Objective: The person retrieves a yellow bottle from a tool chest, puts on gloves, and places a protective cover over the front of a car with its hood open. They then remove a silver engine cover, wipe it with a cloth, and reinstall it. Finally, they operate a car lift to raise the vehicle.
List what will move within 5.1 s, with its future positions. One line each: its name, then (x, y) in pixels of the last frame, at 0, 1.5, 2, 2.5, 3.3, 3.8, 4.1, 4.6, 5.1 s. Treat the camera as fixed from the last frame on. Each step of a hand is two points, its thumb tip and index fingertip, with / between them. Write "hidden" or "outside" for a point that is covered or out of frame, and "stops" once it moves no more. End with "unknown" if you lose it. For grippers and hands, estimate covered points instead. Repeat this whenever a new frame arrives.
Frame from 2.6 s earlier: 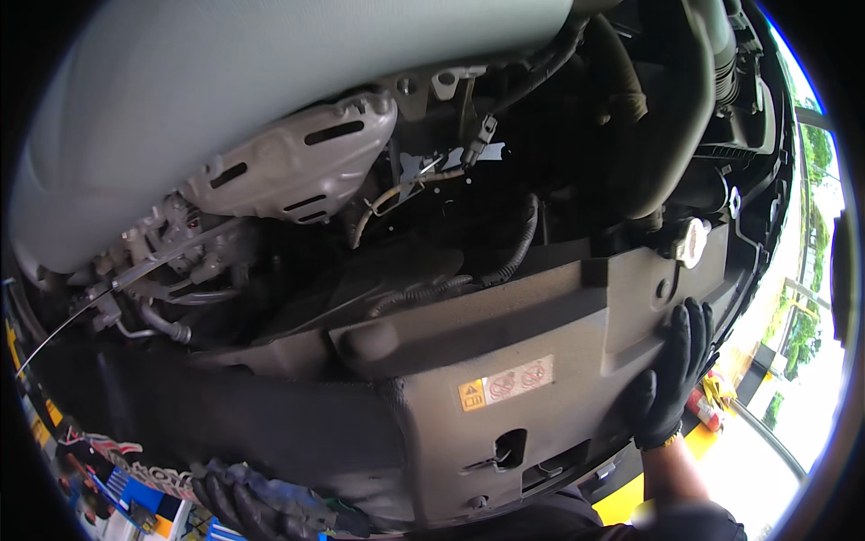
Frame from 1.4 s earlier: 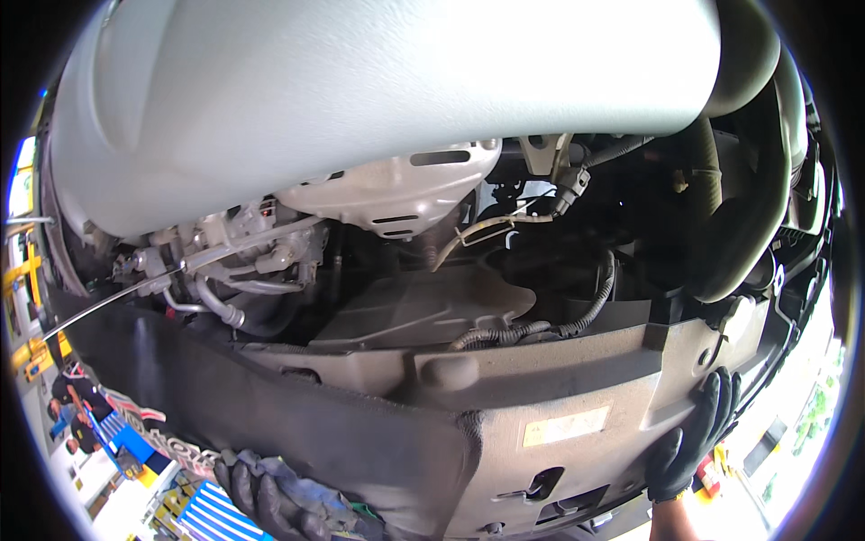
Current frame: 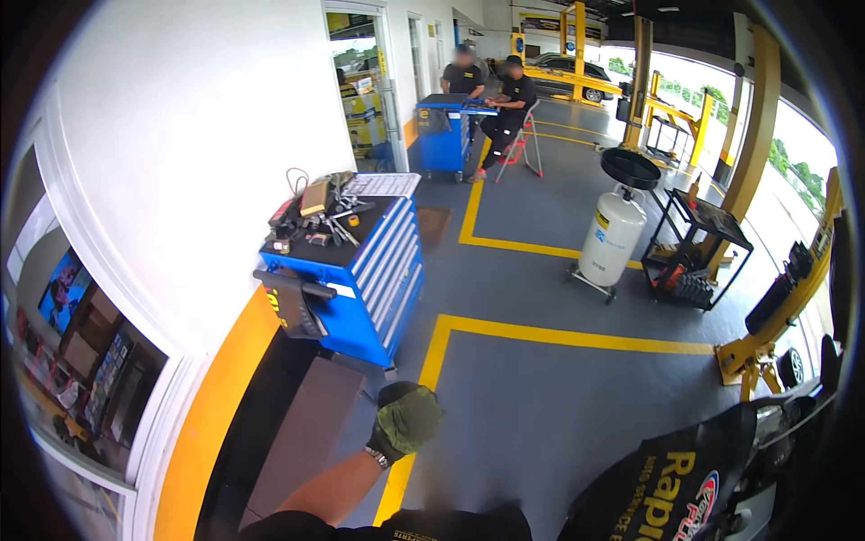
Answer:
left hand: (420, 396)/(431, 405) (499, 226)/(503, 218) (535, 290)/(532, 293) (607, 272)/(605, 273) (756, 283)/(758, 282) (797, 248)/(798, 245) (795, 253)/(798, 249) stops
right hand: (669, 511)/(681, 509) (554, 422)/(549, 434) (597, 417)/(595, 424) (655, 400)/(650, 408) (760, 479)/(750, 495) (767, 458)/(764, 468) (766, 455)/(763, 466) (765, 462)/(760, 472) (752, 480)/(751, 486)

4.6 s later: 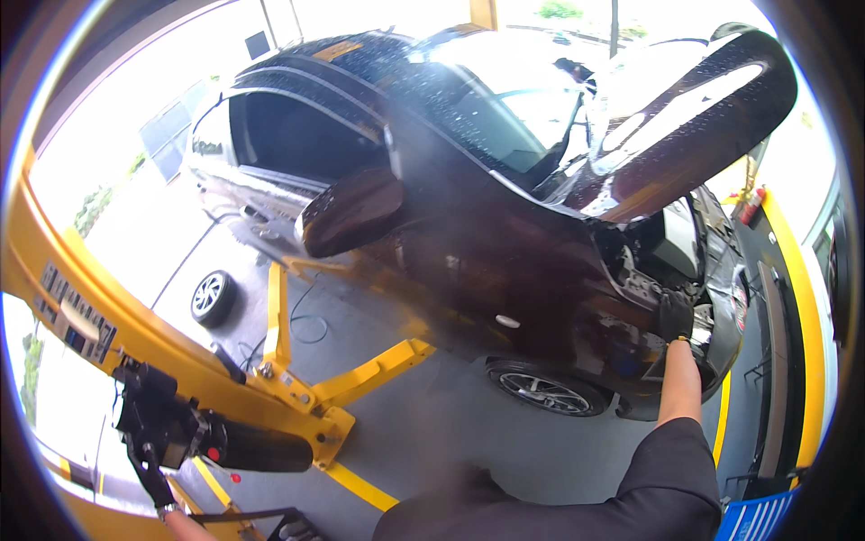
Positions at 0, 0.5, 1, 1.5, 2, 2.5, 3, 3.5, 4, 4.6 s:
left hand: (144, 448)/(128, 435) (148, 443)/(130, 431) (151, 439)/(131, 430) (154, 438)/(132, 429) (155, 439)/(134, 431) (155, 432)/(139, 414) (146, 424)/(131, 400) (169, 420)/(146, 393) (171, 422)/(151, 416) (171, 413)/(152, 389)
right hand: (665, 296)/(665, 293) (671, 295)/(672, 290) (672, 290)/(676, 283) (673, 290)/(679, 285) (677, 285)/(685, 280) (670, 291)/(671, 284) (666, 294)/(667, 286) (663, 287)/(665, 276) (660, 262)/(665, 256) (662, 270)/(658, 256)

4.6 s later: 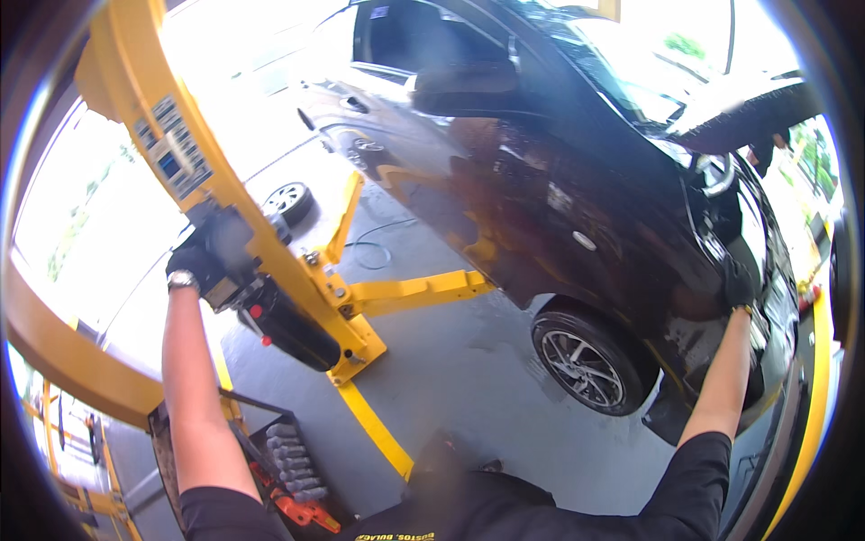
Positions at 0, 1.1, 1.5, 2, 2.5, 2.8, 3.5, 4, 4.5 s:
left hand: (218, 249)/(208, 224) (227, 257)/(226, 237) (238, 254)/(240, 235) (229, 258)/(230, 238) (215, 271)/(214, 245) (227, 272)/(228, 243) (240, 271)/(247, 244) (241, 270)/(250, 237) (242, 269)/(243, 247)
right hand: (731, 267)/(729, 253) (729, 248)/(744, 248) (729, 247)/(734, 261) (732, 246)/(738, 259) (664, 342)/(670, 328) (519, 505)/(525, 512) (429, 463)/(435, 461) (457, 486)/(466, 484) (436, 507)/(448, 502)

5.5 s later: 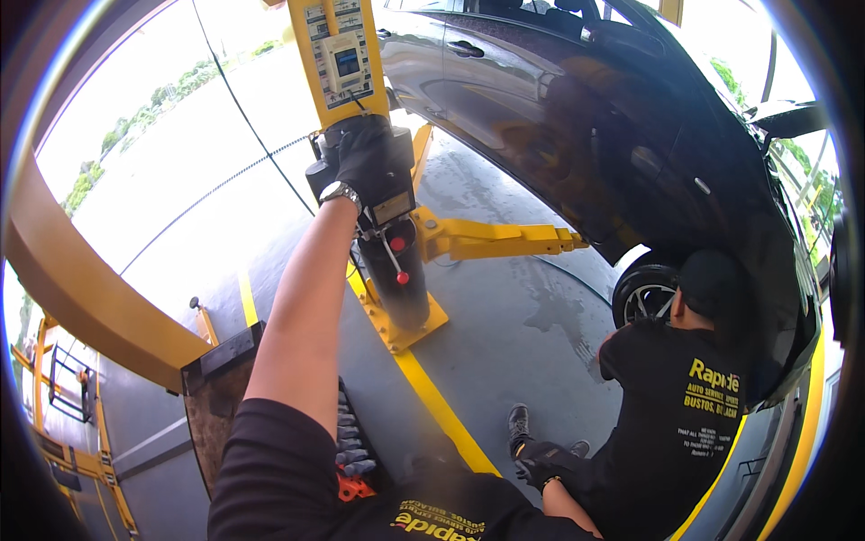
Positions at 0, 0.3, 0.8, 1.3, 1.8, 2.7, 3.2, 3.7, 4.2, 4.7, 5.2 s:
left hand: (390, 170)/(398, 148) (392, 177)/(402, 159) (403, 180)/(412, 175) (411, 180)/(418, 175) (411, 189)/(420, 185) (411, 188)/(420, 182) (408, 189)/(415, 180) (406, 185)/(414, 174) (414, 182)/(422, 173) stops
right hand: (513, 469)/(514, 461) (489, 434)/(491, 430) (405, 147)/(418, 138) (390, 156)/(391, 150) (401, 153)/(398, 151) (413, 158)/(411, 156) (409, 156)/(406, 153) (413, 157)/(411, 154) stops

